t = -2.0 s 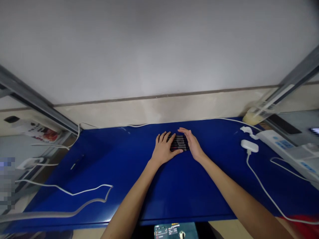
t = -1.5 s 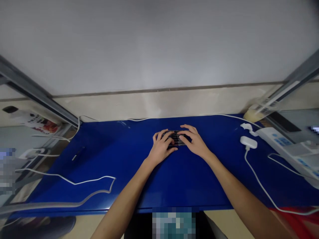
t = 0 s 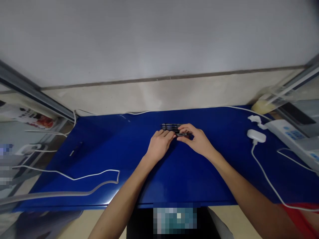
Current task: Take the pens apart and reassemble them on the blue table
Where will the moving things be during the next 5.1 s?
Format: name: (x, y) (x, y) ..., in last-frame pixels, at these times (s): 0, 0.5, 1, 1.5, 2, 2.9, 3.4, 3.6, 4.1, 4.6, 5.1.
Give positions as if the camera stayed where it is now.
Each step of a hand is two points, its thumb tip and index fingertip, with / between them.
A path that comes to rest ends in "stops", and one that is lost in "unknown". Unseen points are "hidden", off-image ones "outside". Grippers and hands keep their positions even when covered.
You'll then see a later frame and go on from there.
gel pen with red ink: (174, 134) (176, 135) (175, 135) (174, 136) (165, 137) (172, 133) (169, 133) (168, 130) (168, 133) stops
left hand: (174, 136)/(173, 137) (176, 138)/(175, 136) (176, 138)/(175, 136) (174, 136)/(175, 137) (175, 134)/(165, 142) (174, 134)/(175, 133) (172, 134)/(171, 131) (168, 131)/(167, 132) (164, 128)/(159, 139) (163, 129)/(162, 138) (163, 129)/(162, 139)
right hand: (179, 135)/(179, 133) (180, 133)/(177, 134) (181, 135)/(176, 128) (181, 135)/(176, 131) (187, 129)/(183, 127) (189, 125)/(184, 132) (183, 130)/(182, 135) (184, 129)/(182, 130) (185, 128)/(186, 138) (183, 129)/(182, 134) (184, 128)/(185, 138)

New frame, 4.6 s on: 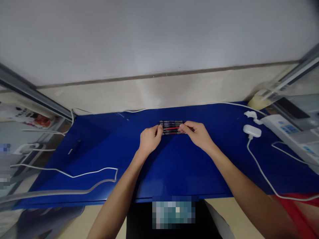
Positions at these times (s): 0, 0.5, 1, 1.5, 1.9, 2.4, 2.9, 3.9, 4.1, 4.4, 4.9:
gel pen with red ink: (165, 129) (165, 130) (164, 130) (165, 130) (165, 129) (165, 129) (165, 129) (165, 129) (165, 129) (170, 135) (165, 133)
left hand: (161, 126)/(160, 135) (161, 126)/(160, 136) (160, 125)/(159, 136) (159, 125)/(158, 136) (160, 125)/(158, 136) (159, 125)/(158, 136) (159, 125)/(160, 136) (160, 125)/(160, 135) (161, 126)/(161, 135) (176, 138)/(165, 140) (172, 131)/(163, 139)
right hand: (180, 126)/(179, 131) (181, 124)/(183, 134) (181, 126)/(182, 134) (180, 126)/(180, 132) (181, 126)/(181, 131) (180, 127)/(180, 128) (180, 127)/(180, 128) (180, 127)/(179, 128) (181, 124)/(181, 130) (175, 132)/(178, 141) (189, 121)/(190, 124)

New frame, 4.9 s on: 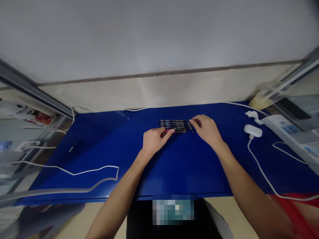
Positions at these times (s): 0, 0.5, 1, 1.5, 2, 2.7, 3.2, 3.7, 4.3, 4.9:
gel pen with red ink: (166, 132) (165, 131) (168, 133) (168, 131) (177, 131) (176, 133) (177, 133) (176, 134) (167, 128) (188, 129)
gray pen grip section: (190, 125) (190, 125) (184, 125) (181, 125) hidden hidden hidden hidden hidden hidden
left hand: (173, 130)/(164, 138) (171, 129)/(162, 137) (174, 131)/(164, 138) (172, 130)/(163, 138) (176, 136)/(174, 131) (177, 137)/(175, 134) (176, 136)/(173, 137) (177, 138)/(172, 135) (167, 124)/(170, 126) (187, 143)/(184, 136)
right hand: (190, 120)/(190, 123) (192, 128)/(194, 128) (187, 124)/(186, 123) (186, 124)/(185, 122) (178, 128)/(180, 137) (178, 129)/(183, 139) (177, 130)/(180, 138) (177, 130)/(186, 140) (172, 135)/(166, 125) (191, 115)/(188, 124)

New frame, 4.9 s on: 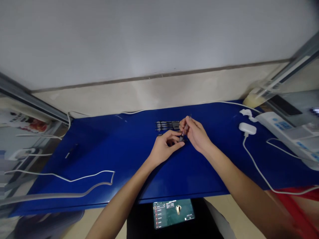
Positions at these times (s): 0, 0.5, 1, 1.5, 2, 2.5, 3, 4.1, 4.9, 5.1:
gel pen with red ink: (185, 130) (200, 124) (203, 123) stops
left hand: (185, 144)/(182, 137) (175, 167)/(179, 164) (149, 219)/(150, 208) (150, 220)/(153, 207) (150, 221)/(151, 206) (150, 220)/(154, 206) (151, 223)/(152, 206) (150, 225)/(152, 211) (150, 227)/(149, 214) (155, 225)/(160, 216)
right hand: (187, 116)/(185, 125) (212, 108)/(207, 116) (217, 109)/(216, 120) (217, 107)/(217, 120) (220, 105)/(219, 120) (221, 106)/(219, 119) (219, 107)/(218, 121) (221, 108)/(218, 119) stops

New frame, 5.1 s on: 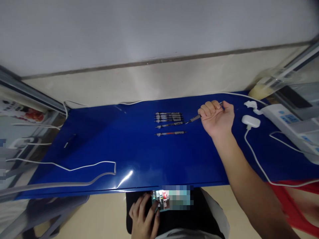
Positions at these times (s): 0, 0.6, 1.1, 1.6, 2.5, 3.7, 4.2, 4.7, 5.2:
gel pen with red ink: (204, 114) (204, 113) (206, 113) (205, 113) (204, 113) (202, 114) (194, 116) (177, 110) (138, 123)
left hand: (152, 210)/(157, 202) (186, 218)/(188, 199) (159, 199)/(165, 191) (155, 203)/(160, 190) (153, 204)/(158, 191) (154, 234)/(164, 208) (189, 124)/(187, 131) (164, 112)/(164, 113) (145, 111)/(145, 115)
right hand: (225, 96)/(221, 111) (224, 96)/(219, 111) (225, 95)/(220, 111) (228, 95)/(220, 110) (227, 95)/(221, 110) (221, 94)/(214, 105) (202, 100)/(199, 112) (198, 104)/(185, 108) (165, 137)/(166, 136)

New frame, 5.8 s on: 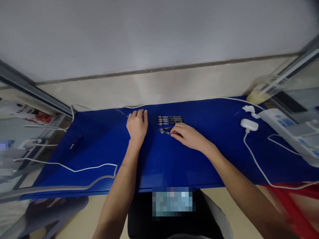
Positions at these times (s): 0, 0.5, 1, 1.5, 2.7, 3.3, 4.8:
gel pen with red ink: (170, 133) (173, 123) (174, 124) (173, 124) (174, 124) (170, 123) (166, 123)
left hand: (146, 112)/(145, 112) (167, 122)/(165, 123) (174, 127)/(171, 127) (174, 126)/(171, 126) (176, 127)/(174, 125) (173, 126)/(171, 126) (167, 120)/(164, 129)
right hand: (172, 134)/(171, 137) (179, 125)/(175, 125) (178, 128)/(175, 129) (177, 126)/(176, 126) (180, 121)/(177, 113) (181, 122)/(179, 115) (180, 120)/(181, 122)

